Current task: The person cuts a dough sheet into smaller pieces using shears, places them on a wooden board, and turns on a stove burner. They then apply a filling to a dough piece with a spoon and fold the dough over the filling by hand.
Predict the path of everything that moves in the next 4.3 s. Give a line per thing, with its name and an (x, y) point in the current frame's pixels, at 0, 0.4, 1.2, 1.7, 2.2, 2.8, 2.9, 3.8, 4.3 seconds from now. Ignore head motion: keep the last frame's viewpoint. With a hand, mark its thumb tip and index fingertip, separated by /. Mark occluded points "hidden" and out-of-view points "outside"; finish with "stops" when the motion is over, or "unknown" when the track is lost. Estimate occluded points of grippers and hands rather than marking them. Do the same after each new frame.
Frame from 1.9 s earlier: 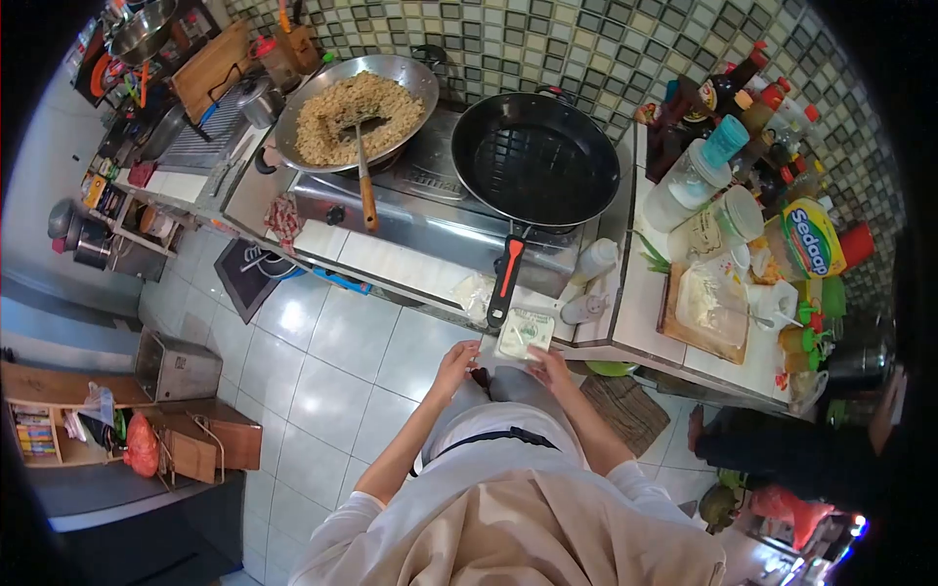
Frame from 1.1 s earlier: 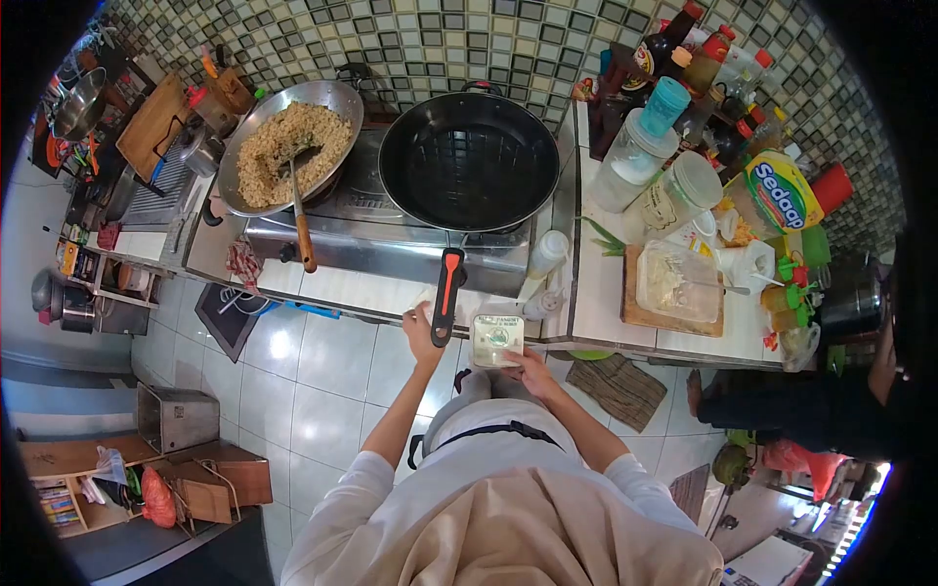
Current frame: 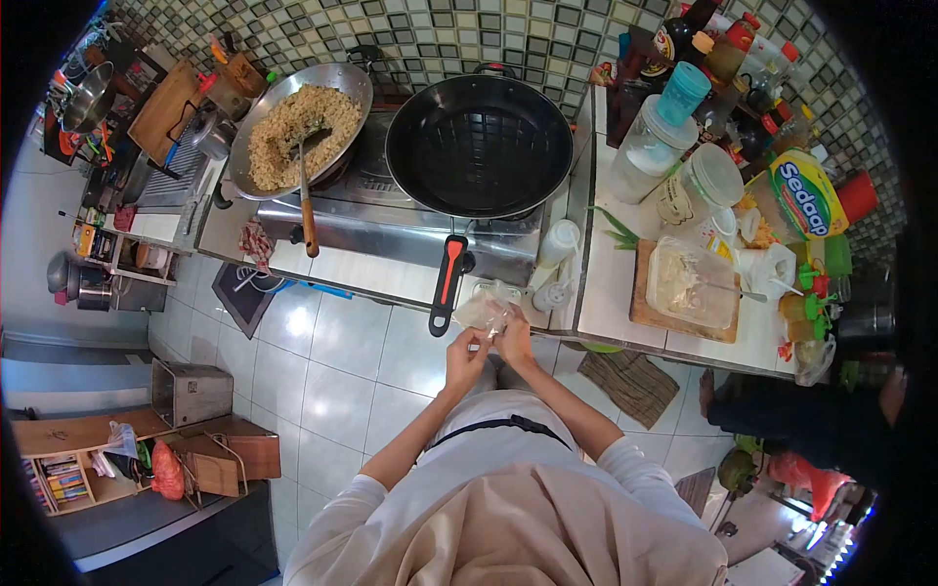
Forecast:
clear plastic bag: (481, 312) (496, 339) (492, 331) (493, 305) stops
stack of square dough sheets: (478, 312) (491, 347) (489, 345) (544, 336) (542, 349) (537, 357) (544, 361) (560, 361) (502, 354)
left hand: (489, 339)/(488, 336) (472, 324)/(467, 318) (463, 328)/(478, 332) (467, 294)/(478, 298) (503, 324)/(487, 296) (517, 325)/(534, 330) (527, 327)/(547, 335) (545, 335)/(549, 340) (479, 332)/(486, 336)
right hand: (487, 329)/(490, 305) (498, 351)/(498, 314) (508, 337)/(515, 334) (558, 335)/(560, 341) (563, 338)/(563, 346) (558, 341)/(550, 337) (569, 343)/(560, 338) (726, 306)/(724, 306) (732, 303)/(727, 302)

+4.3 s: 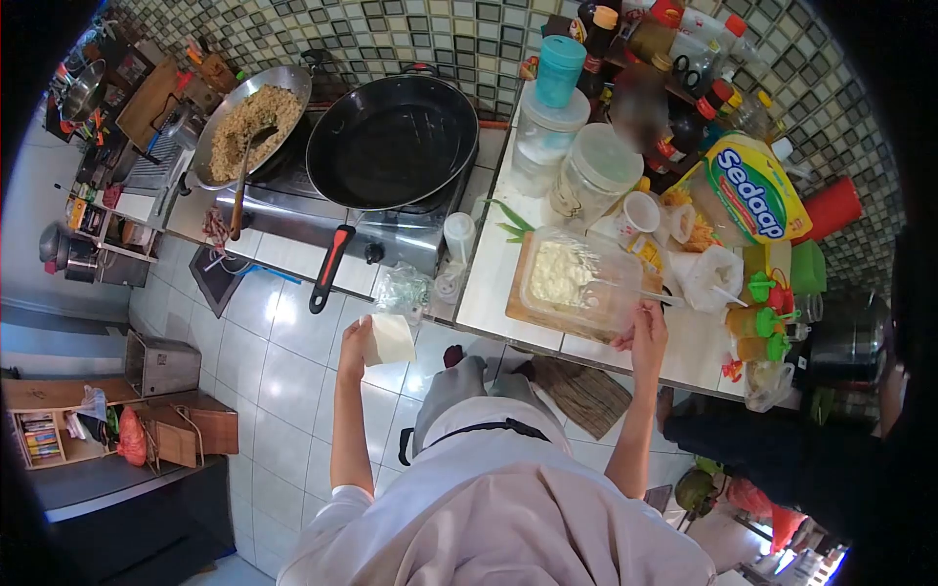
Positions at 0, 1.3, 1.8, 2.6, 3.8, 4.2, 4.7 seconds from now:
printed dough sheet packet: (402, 292) (402, 292) (398, 282) (411, 344) (389, 294) (394, 294) (384, 291)
stack of square dough sheets: (388, 338) (386, 325) (389, 315) (390, 322) (379, 348) (390, 346) (389, 339)
left hand: (367, 316)/(377, 321) (371, 301)/(376, 305) (373, 292)/(380, 297) (378, 297)/(379, 304) (367, 322)/(373, 330) (380, 321)/(388, 329) (375, 313)/(383, 320)
right hand: (637, 306)/(634, 305) (411, 318)/(410, 317) (412, 316)/(414, 317) (432, 356)/(446, 352) (411, 313)/(410, 313) (411, 311)/(418, 312) (400, 318)/(416, 310)

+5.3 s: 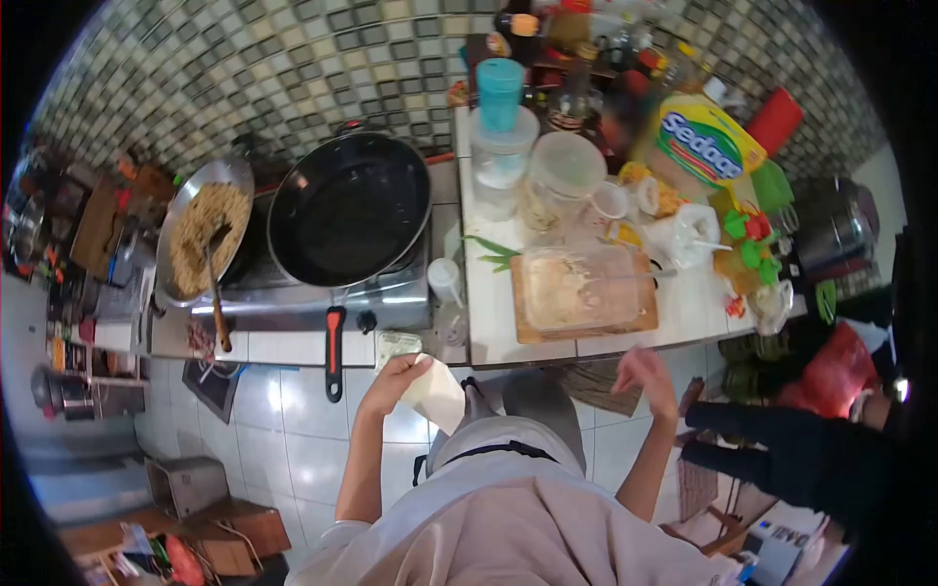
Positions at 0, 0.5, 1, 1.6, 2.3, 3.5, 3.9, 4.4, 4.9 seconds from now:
stack of square dough sheets: (435, 393) (495, 330) (534, 312) (535, 306) (525, 318) (543, 331) (552, 323) (579, 315) (597, 325)
clear tub of filling with spoon: (580, 289) (585, 291) (681, 281) (700, 300) (696, 283) stops
left hand: (427, 359)/(436, 370) (472, 292)/(486, 300) (505, 277)/(518, 281) (509, 273)/(520, 281) (499, 285)/(511, 296) (520, 306)/(535, 315) (528, 314)/(531, 303) (573, 316)/(547, 298) (591, 326)/(580, 309)
right hand: (630, 356)/(621, 367) (635, 300)/(636, 307) (713, 309)/(707, 316) (721, 328)/(715, 329) (694, 323)/(702, 317) (561, 312)/(550, 303) (567, 297)/(556, 294) (606, 294)/(593, 274) (613, 283)/(593, 282)

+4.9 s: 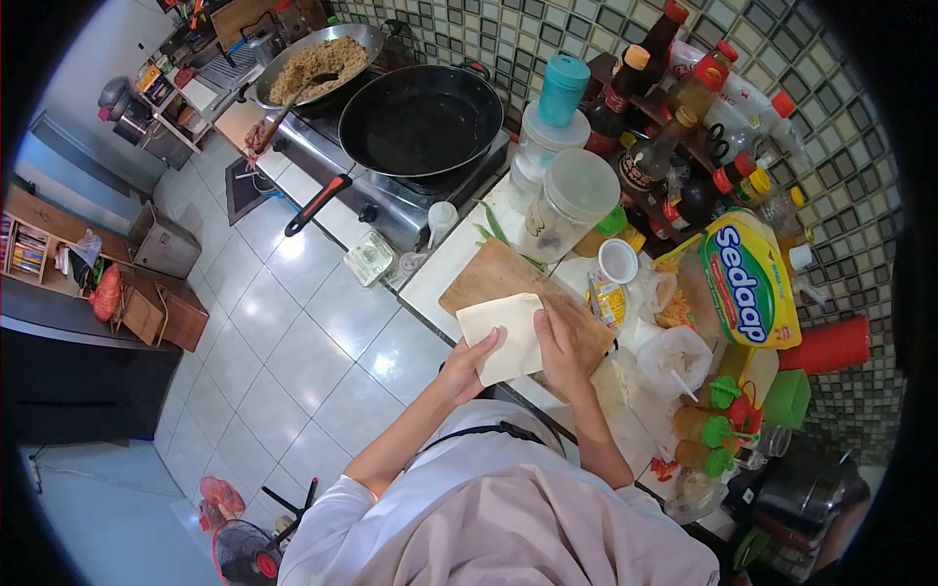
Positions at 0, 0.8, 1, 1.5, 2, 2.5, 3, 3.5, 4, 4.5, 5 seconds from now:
stack of square dough sheets: (503, 337) (508, 316) (512, 317) (513, 317) (512, 316) (512, 315) (504, 314) (504, 314) (512, 315) stops
left hand: (494, 330)/(506, 317) (488, 295)/(484, 271) (512, 294)/(508, 279) (506, 290)/(506, 277) (474, 324)/(470, 320) (477, 331)/(468, 312) (488, 351)/(470, 296) (489, 351)/(469, 300) (480, 332)/(472, 345) (481, 337)/(477, 346) (481, 343)/(480, 346)
right hand: (541, 311)/(531, 301) (534, 339)/(546, 305) (515, 365)/(517, 335) (511, 355)/(517, 335) (551, 318)/(556, 324) (550, 312)/(557, 314) (499, 297)/(508, 278) (495, 297)/(508, 280) (551, 308)/(562, 298) (544, 304)/(553, 301) (548, 297)/(550, 293)

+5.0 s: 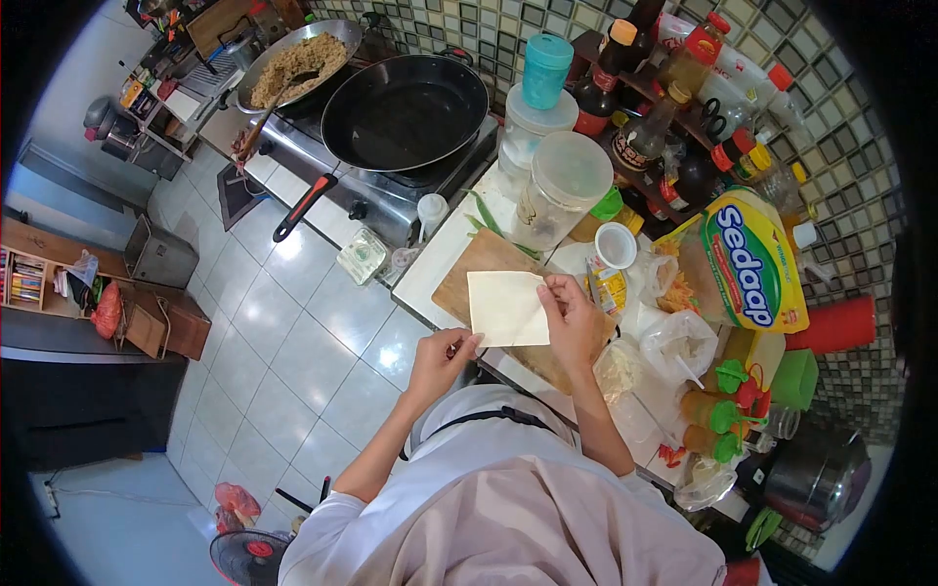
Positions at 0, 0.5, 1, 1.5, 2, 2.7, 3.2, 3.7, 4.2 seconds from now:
stack of square dough sheets: (509, 309) (506, 327) (504, 334) (490, 329) (486, 325) (483, 322) (472, 318) (469, 319) (487, 321)
black-handled shears: (607, 308) (607, 308) (607, 308) (607, 308) (604, 304) (616, 300) (575, 304) (581, 312) (595, 334)
left hand: (477, 339)/(477, 342) (480, 319)/(489, 314) (482, 325)/(486, 329) (468, 317)/(475, 319) (462, 314)/(469, 323) (457, 313)/(468, 321) (443, 308)/(455, 315) (451, 338)/(472, 345) (454, 327)/(470, 341)
right hand: (543, 288)/(545, 284) (538, 300)/(540, 292) (619, 299)/(623, 286) (618, 315)/(618, 312) (618, 317)/(617, 311) (639, 302)/(635, 290) (589, 323)/(597, 319) (586, 344)/(606, 335) (599, 372)/(613, 366)

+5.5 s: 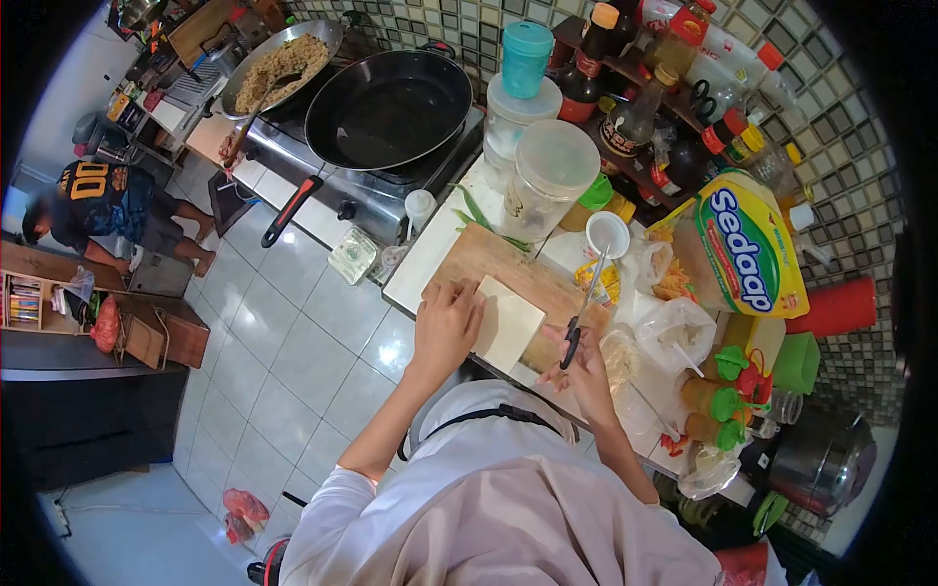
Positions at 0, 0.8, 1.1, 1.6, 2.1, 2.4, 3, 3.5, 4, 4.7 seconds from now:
black-handled shears: (577, 322) (576, 318) (573, 319) (589, 321) (564, 366) (567, 383) (563, 400) (553, 389) stops
left hand: (482, 305)/(474, 284) (485, 310)/(479, 289) (488, 316)/(480, 285) (449, 319)/(426, 290) (485, 351)/(485, 357) (484, 346)/(481, 356) (482, 346)/(484, 352) (487, 349)/(485, 355) (487, 349)/(485, 355) (498, 355)/(499, 367)
right hand: (560, 347)/(564, 336) (562, 342)/(563, 333) (557, 346)/(561, 333) (572, 349)/(576, 337) (567, 397)/(568, 385) (575, 413)/(578, 401) (581, 423)/(574, 421) (573, 412)/(565, 414) (575, 410)/(565, 413) (567, 408)/(565, 412)

